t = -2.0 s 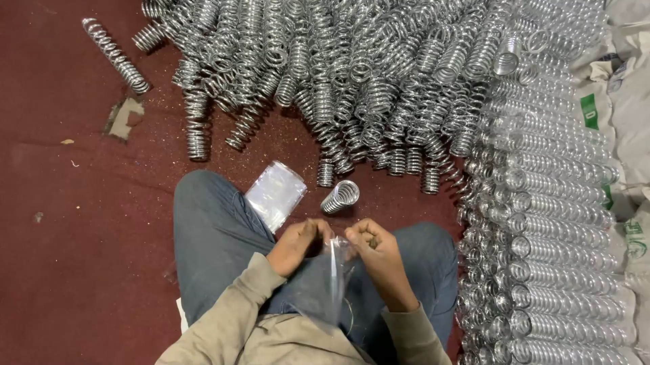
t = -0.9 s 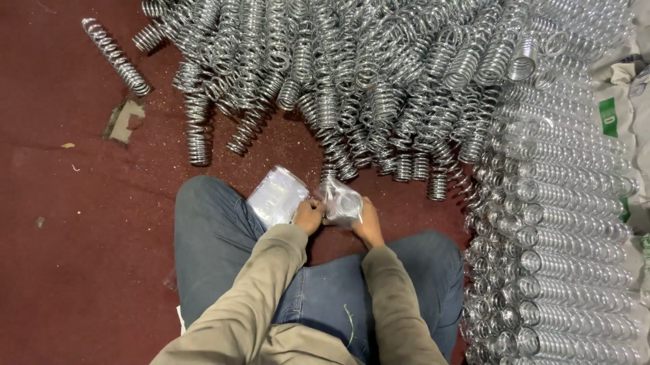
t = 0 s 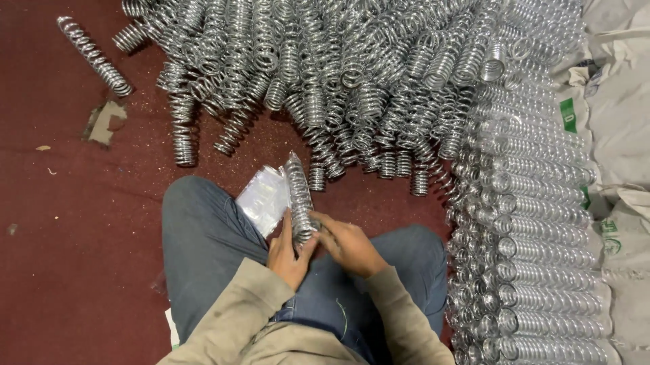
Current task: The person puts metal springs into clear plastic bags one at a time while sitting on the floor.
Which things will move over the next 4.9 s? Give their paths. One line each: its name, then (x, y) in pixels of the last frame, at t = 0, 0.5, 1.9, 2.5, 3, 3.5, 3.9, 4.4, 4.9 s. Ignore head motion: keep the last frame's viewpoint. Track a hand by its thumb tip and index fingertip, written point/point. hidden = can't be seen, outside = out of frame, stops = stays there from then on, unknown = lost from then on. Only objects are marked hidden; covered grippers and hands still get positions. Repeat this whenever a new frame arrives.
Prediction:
chrome coil spring: (300, 201) (319, 207) (328, 238) (599, 86) (554, 105) stops
clear plastic bag: (299, 198) (319, 206) (327, 237) (600, 85) (554, 105) stops
left hand: (313, 241)/(287, 212) (322, 197)/(321, 193) (343, 261)/(322, 220) (227, 205)/(213, 204) (233, 203)/(215, 205) (230, 203)/(213, 205) (236, 202)/(217, 206) (239, 201)/(225, 201) (258, 196)/(242, 180)
right hand: (317, 235)/(310, 214) (328, 221)/(340, 197) (341, 232)/(324, 223) (535, 89)/(564, 79) (524, 96)/(531, 100) (621, 87)/(639, 65) (565, 133)/(573, 124) (567, 136)/(588, 124) (437, 198)/(440, 182)

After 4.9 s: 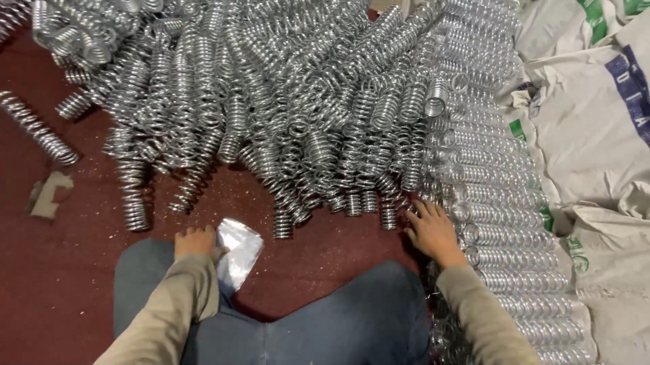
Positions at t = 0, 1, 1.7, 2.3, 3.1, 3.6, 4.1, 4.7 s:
chrome coil spring: (401, 202) (307, 253) (289, 276) (289, 276) (289, 276) (299, 272) (251, 275) (292, 333)
clear plastic bag: (236, 246) (207, 231) (236, 335) outside (302, 265) (304, 270) (258, 262) (299, 316)
left hand: (225, 249)/(208, 233) (195, 233)/(188, 231) (237, 307)/(219, 282) (267, 302)/(285, 321) (289, 250)/(289, 257) (275, 267)/(281, 251) (282, 279)/(253, 271) (306, 310)/(314, 308)
right hand: (406, 230)/(407, 214) (327, 274)/(316, 237) (261, 291)/(262, 278) (304, 312)/(306, 320) (307, 250)/(302, 255) (306, 264)/(307, 251) (275, 319)/(275, 267) (294, 331)/(289, 331)

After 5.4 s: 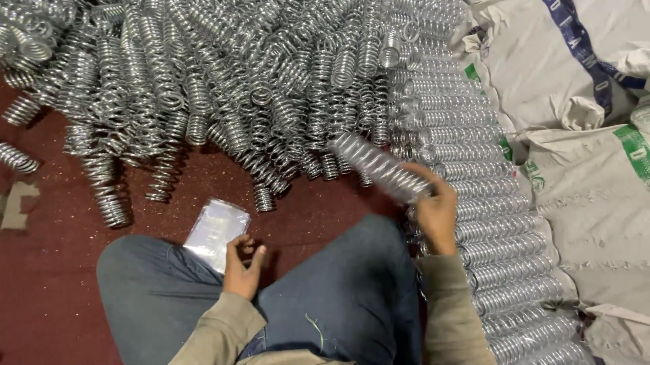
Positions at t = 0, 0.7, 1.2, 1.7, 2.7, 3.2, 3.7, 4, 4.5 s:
chrome coil spring: (381, 168) (467, 136) (473, 140) stops
clear plastic bag: (381, 168) (467, 136) (473, 140) stops
chrome coil spring: hidden (239, 162) (281, 213) (272, 220) (276, 224) (274, 222) (276, 223) (259, 222) (252, 254)
clear plastic bag: hidden hidden (223, 228) (196, 196) (275, 261) (270, 220) (273, 222) (256, 221) (251, 255)
left hand: (262, 248)/(247, 239) (266, 176)/(257, 172) (214, 228)/(186, 217) (185, 193)/(187, 187) (263, 222)/(265, 226) (254, 223)/(256, 232) (263, 239)/(257, 216) (274, 239)/(255, 225) (267, 259)/(247, 237)
right hand: (410, 193)/(402, 167) (399, 159)/(411, 133) (261, 229)/(268, 206) (247, 234)/(271, 185) (287, 222)/(287, 221) (272, 224)/(272, 223) (289, 232)/(276, 214) (280, 240)/(265, 221) (249, 235)/(241, 235)

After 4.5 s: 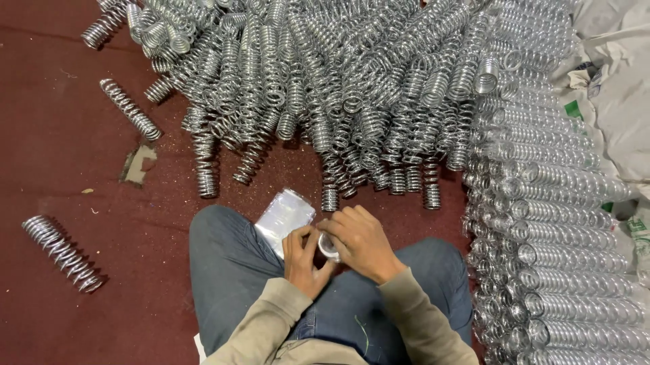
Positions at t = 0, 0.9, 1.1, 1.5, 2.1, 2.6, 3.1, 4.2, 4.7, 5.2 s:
chrome coil spring: (328, 244) (524, 185) (643, 195) (598, 198) (576, 177) stops
clear plastic bag: (328, 244) (524, 185) (643, 195) (598, 198) (576, 177) stops
chrome coil spring: hidden hidden hidden (355, 99) (372, 185) (350, 219) (347, 223) (347, 223) (347, 215) (348, 223)
clear plastic bag: hidden hidden hidden hidden hidden (278, 205) (334, 253) (348, 228) (342, 222) (350, 218)
left hand: (334, 253)/(321, 229) (320, 227)/(303, 207) (348, 155)/(337, 140) (373, 105)/(354, 84) (308, 148)/(302, 158) (260, 204)/(260, 205) (312, 231)/(323, 231) (335, 215)/(335, 218) (329, 215)/(329, 227) (325, 228)/(330, 213)
right hand: (328, 226)/(321, 225) (542, 239)/(550, 210) (570, 202)/(600, 185) (537, 194)/(557, 184) (353, 197)/(369, 186) (330, 228)/(339, 214) (358, 225)/(352, 225) (359, 216)/(356, 216) (351, 218)/(352, 210) (346, 227)/(351, 213)

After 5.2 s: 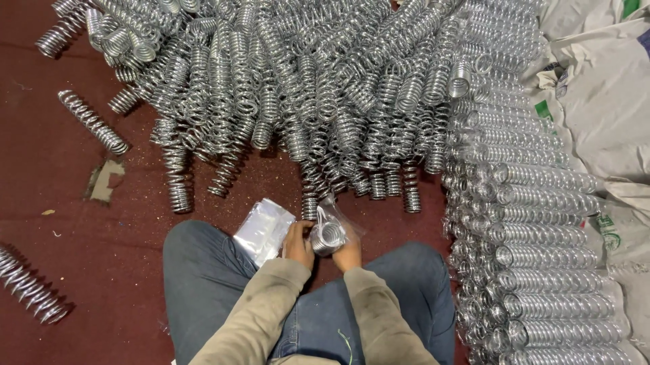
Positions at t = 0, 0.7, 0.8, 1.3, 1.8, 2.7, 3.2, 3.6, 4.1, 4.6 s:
chrome coil spring: (327, 237) (291, 261) (293, 271) (343, 282) (591, 208) (554, 194) stops
clear plastic bag: (331, 229) (292, 252) (298, 265) (343, 279) (590, 208) (554, 194) stops
chrome coil spring: (225, 170) (225, 170) (225, 170) (225, 170) (228, 173) (313, 226) (318, 240) (317, 250) stops
clear plastic bag: hidden hidden hidden hidden hidden (278, 242) (255, 221) (284, 311) (319, 351) (301, 306)
left hand: (306, 241)/(310, 224) (313, 287)/(283, 252) (307, 272)/(291, 239) (357, 290)/(342, 256) (232, 194)/(201, 176) (265, 209)/(256, 212) (245, 217)/(238, 205) (275, 256)/(281, 253) (322, 277)/(323, 268) (296, 245)/(303, 254)
right hand: (327, 239)/(332, 224) (308, 255)/(297, 248) (297, 258)/(290, 256) (342, 272)/(334, 255) (549, 238)/(574, 217) (302, 237)/(313, 213) (307, 253)/(314, 229) (282, 278)/(284, 250) (325, 269)/(330, 269) (327, 258)/(325, 258)

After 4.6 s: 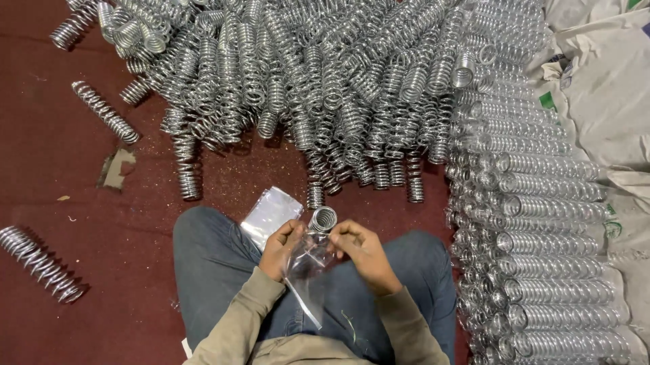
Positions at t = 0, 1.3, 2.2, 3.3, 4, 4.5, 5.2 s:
chrome coil spring: (322, 221) (316, 228) (333, 240) hidden hidden hidden hidden
clear plastic bag: (308, 274) (314, 224) (333, 243) (543, 139) (544, 150) stops
chrome coil spring: hidden hidden hidden hidden (346, 173) (329, 225) (326, 237)
clear plastic bag: hidden hidden hidden hidden hidden (269, 210) (313, 283)
left hand: (302, 224)/(308, 234) (319, 242)/(308, 217) (344, 234)/(337, 236) (304, 125)/(292, 104) (328, 142)/(341, 146) (250, 212)/(247, 208) (281, 250)/(302, 257)
right hand: (332, 235)/(329, 236) (328, 240)/(324, 220) (337, 240)/(345, 224) (501, 139)/(519, 137) (310, 179)/(327, 157) (309, 230)/(318, 221) (345, 246)/(339, 248)

